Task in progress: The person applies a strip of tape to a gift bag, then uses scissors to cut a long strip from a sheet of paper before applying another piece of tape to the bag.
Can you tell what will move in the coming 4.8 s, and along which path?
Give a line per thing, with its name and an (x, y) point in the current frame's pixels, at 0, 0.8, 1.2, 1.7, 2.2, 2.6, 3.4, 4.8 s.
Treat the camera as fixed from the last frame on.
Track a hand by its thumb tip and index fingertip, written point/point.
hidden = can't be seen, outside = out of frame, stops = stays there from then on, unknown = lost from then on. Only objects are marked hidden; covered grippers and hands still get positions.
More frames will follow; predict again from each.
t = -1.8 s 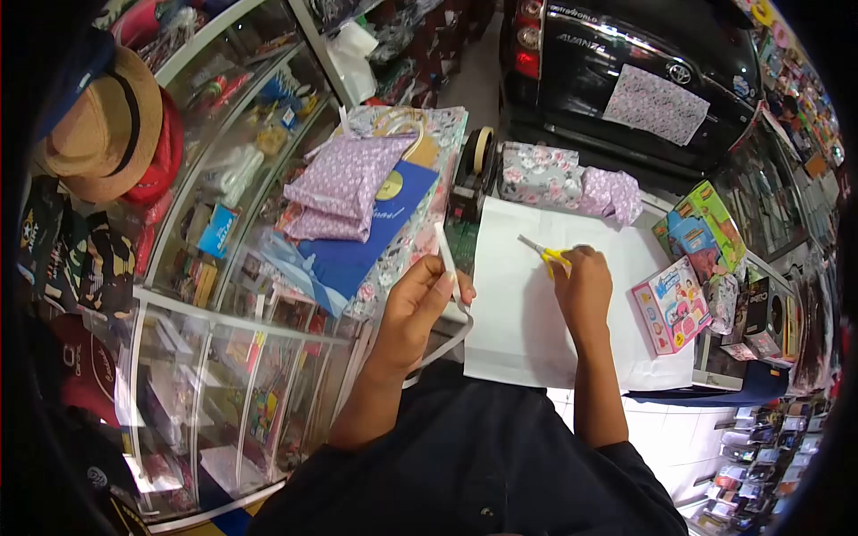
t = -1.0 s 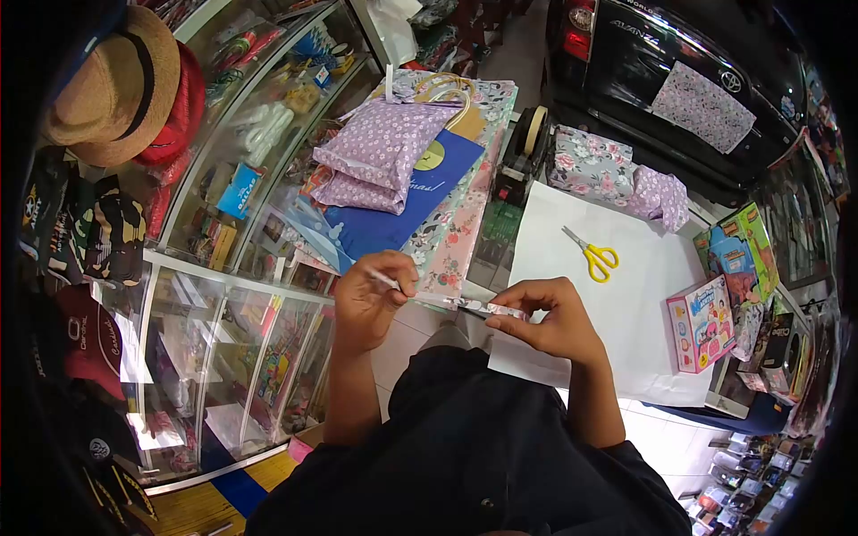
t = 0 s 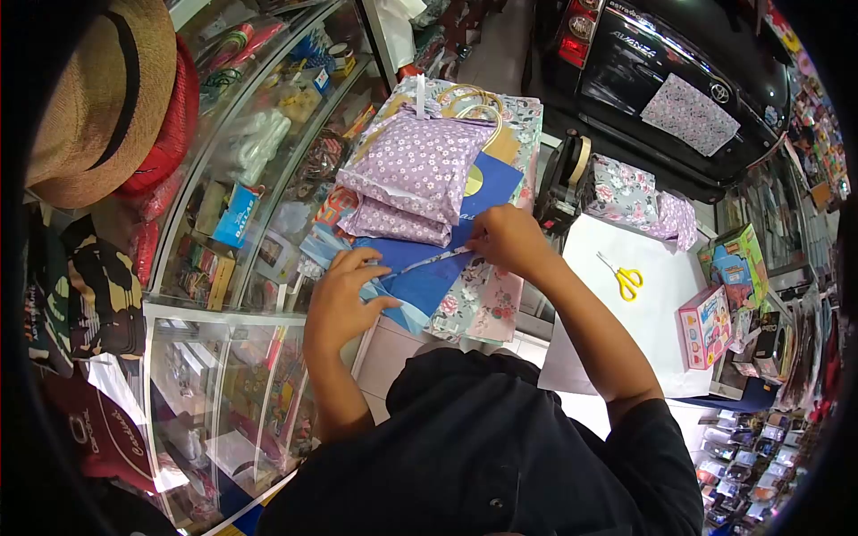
yellow-handled scissors: (622, 276) (622, 276) (622, 276) (622, 276) (618, 277) (624, 278) (602, 353) (549, 426)
narrow floral paper strip: (430, 260) (418, 246) (461, 225) stops
left hand: (384, 289)/(386, 272) (438, 305)/(433, 260) (425, 304)/(424, 267) (431, 321)/(439, 282) (508, 378)/(539, 354) (554, 385)/(582, 361) (620, 393)/(613, 347) (544, 381)/(538, 369)
right hand: (474, 247)/(479, 241) (470, 222)/(472, 200) (473, 245)/(467, 227) (483, 269)/(482, 235) (621, 296)/(634, 281) (624, 295)/(639, 286) (602, 380)/(596, 376) (538, 441)/(542, 440)

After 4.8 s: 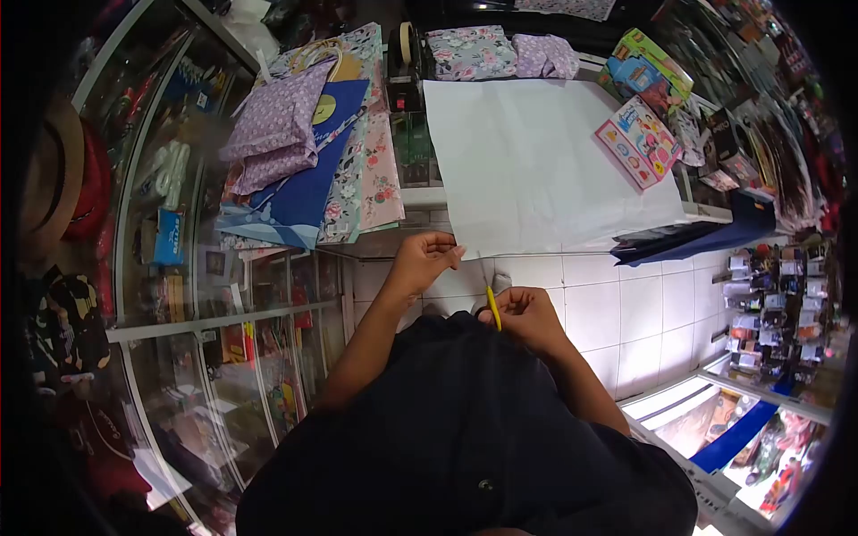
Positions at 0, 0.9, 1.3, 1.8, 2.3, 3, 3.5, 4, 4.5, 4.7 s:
yellow-handled scissors: (489, 295) (480, 303) (484, 297) (482, 297) (473, 291) (480, 290) (475, 284) stops
right hand: (479, 314)/(489, 314) (466, 316)/(475, 329) (470, 310)/(479, 323) (471, 309)/(480, 323) (462, 305)/(473, 318) (470, 299)/(477, 315) (464, 294)/(474, 312) stops

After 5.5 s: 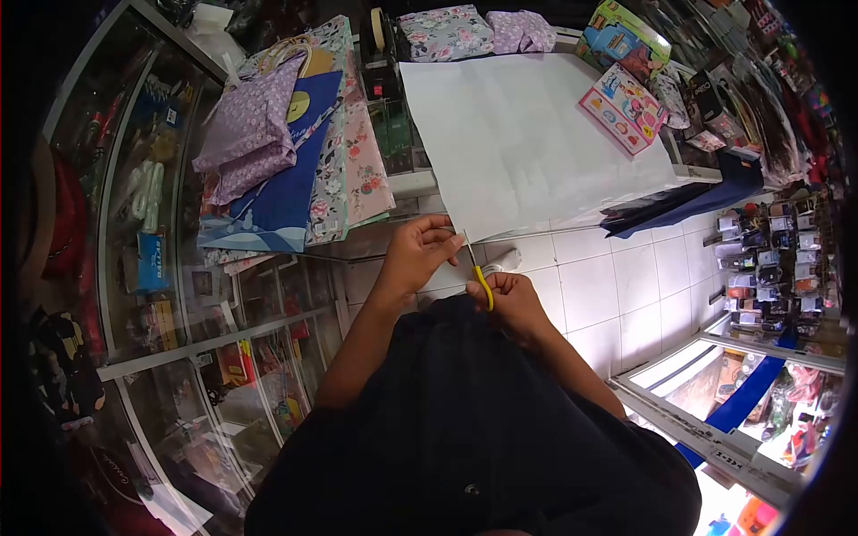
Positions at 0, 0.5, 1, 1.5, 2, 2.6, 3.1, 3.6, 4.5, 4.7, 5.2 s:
yellow-handled scissors: (477, 271) (479, 268) (477, 263) (476, 263) (476, 260) (474, 246) (475, 246) (477, 248) (477, 243) stops
left hand: (463, 240)/(458, 227) (460, 224)/(458, 229) (460, 228)/(457, 224) (459, 226)/(455, 221) (457, 223)/(451, 214) (459, 226)/(451, 214) (461, 229)/(451, 205) (463, 230)/(452, 207) (462, 230)/(451, 207) (462, 231)/(453, 206) (450, 204)/(449, 204)
right hand: (466, 285)/(478, 299) (467, 281)/(482, 297) (466, 276)/(482, 295) (463, 275)/(477, 291) (464, 271)/(479, 289) (464, 257)/(474, 276) (465, 256)/(476, 274) (467, 260)/(478, 277) (465, 252)/(481, 276) (464, 248)/(479, 272) (462, 247)/(478, 269)

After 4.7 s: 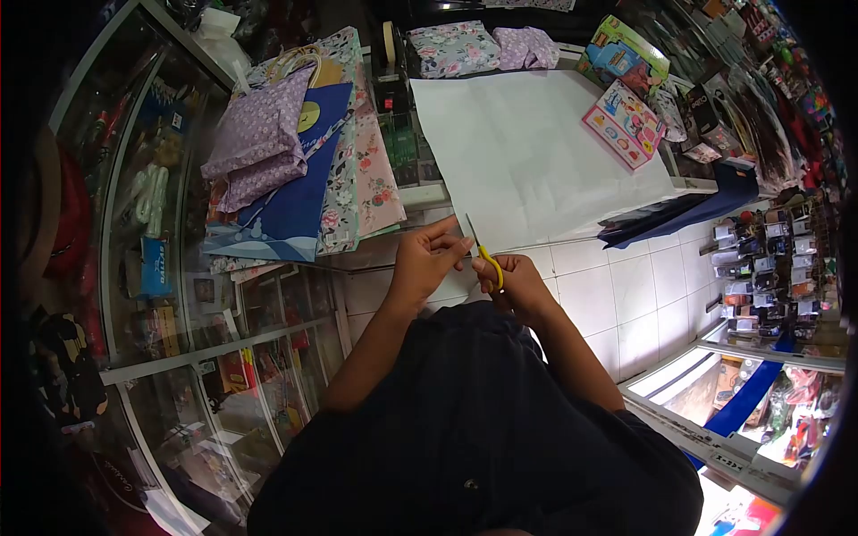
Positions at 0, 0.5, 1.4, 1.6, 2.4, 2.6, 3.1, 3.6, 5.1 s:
left hand: (472, 243)/(461, 219) (460, 217)/(457, 217) (461, 217)/(459, 219) (460, 219)/(458, 219) (464, 222)/(460, 222) (464, 220)/(462, 221) (464, 222)/(460, 220) (463, 214)/(460, 216) (459, 205)/(463, 217)
right hand: (473, 260)/(487, 282) (472, 259)/(487, 280) (469, 265)/(482, 283) (470, 266)/(482, 284) (469, 258)/(484, 282) (470, 250)/(485, 279) (471, 250)/(483, 276) (478, 276)/(491, 297) (489, 247)/(499, 283)

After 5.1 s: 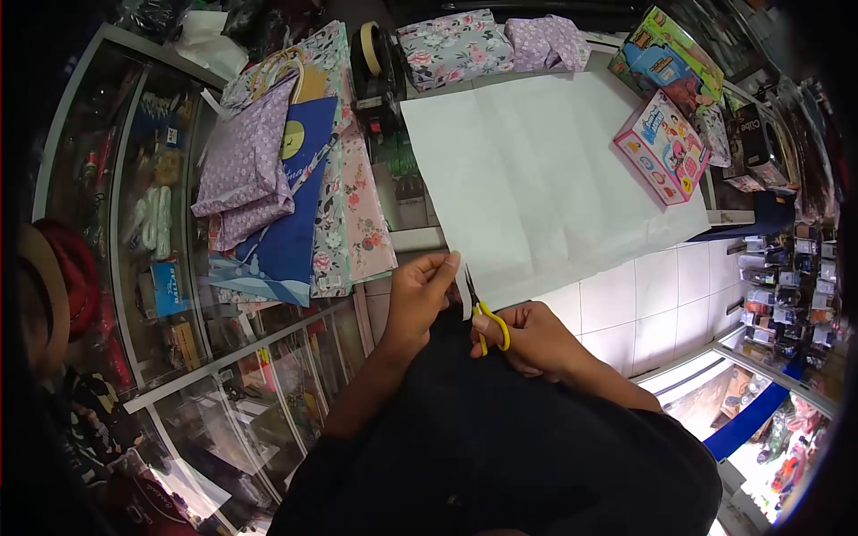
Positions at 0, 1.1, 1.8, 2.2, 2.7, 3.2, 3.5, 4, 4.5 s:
yellow-handled scissors: (481, 308) (482, 281) (472, 280) (472, 279) (476, 278) (474, 280) (474, 276) (470, 268) (469, 269)
left hand: (453, 257)/(460, 265) (459, 253)/(456, 252) (448, 243)/(448, 248) (451, 241)/(449, 249) (451, 244)/(451, 249) (446, 228)/(444, 235) (447, 230)/(445, 236) stops
right hand: (477, 320)/(486, 353) (477, 293)/(488, 321) (466, 294)/(475, 320) (467, 296)/(478, 319) (467, 293)/(485, 321) (462, 295)/(480, 319) (463, 289)/(479, 316) stops

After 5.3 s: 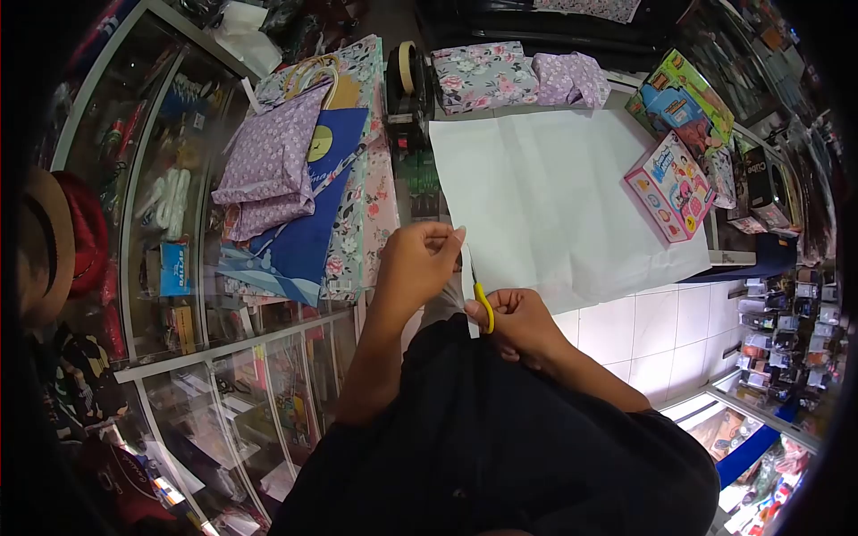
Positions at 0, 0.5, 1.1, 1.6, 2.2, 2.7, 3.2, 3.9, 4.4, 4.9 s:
yellow-handled scissors: (479, 289) (480, 288) (481, 284) (477, 277) (475, 276) (476, 273) (476, 271) (476, 273) (478, 272) (495, 279)
left hand: (460, 236)/(452, 238) (463, 238)/(455, 230) (462, 238)/(456, 229) (464, 242)/(459, 230) (457, 230)/(451, 221) (458, 231)/(450, 219) (459, 230)/(450, 218) (457, 231)/(449, 218) (466, 239)/(457, 224) (447, 237)/(443, 210)
right hand: (466, 303)/(488, 328) (466, 299)/(495, 327) (469, 291)/(504, 325) (468, 286)/(486, 316) (465, 288)/(479, 317) (465, 286)/(483, 314) (466, 284)/(483, 313) (468, 287)/(483, 308) (467, 287)/(486, 310) (484, 294)/(501, 318)

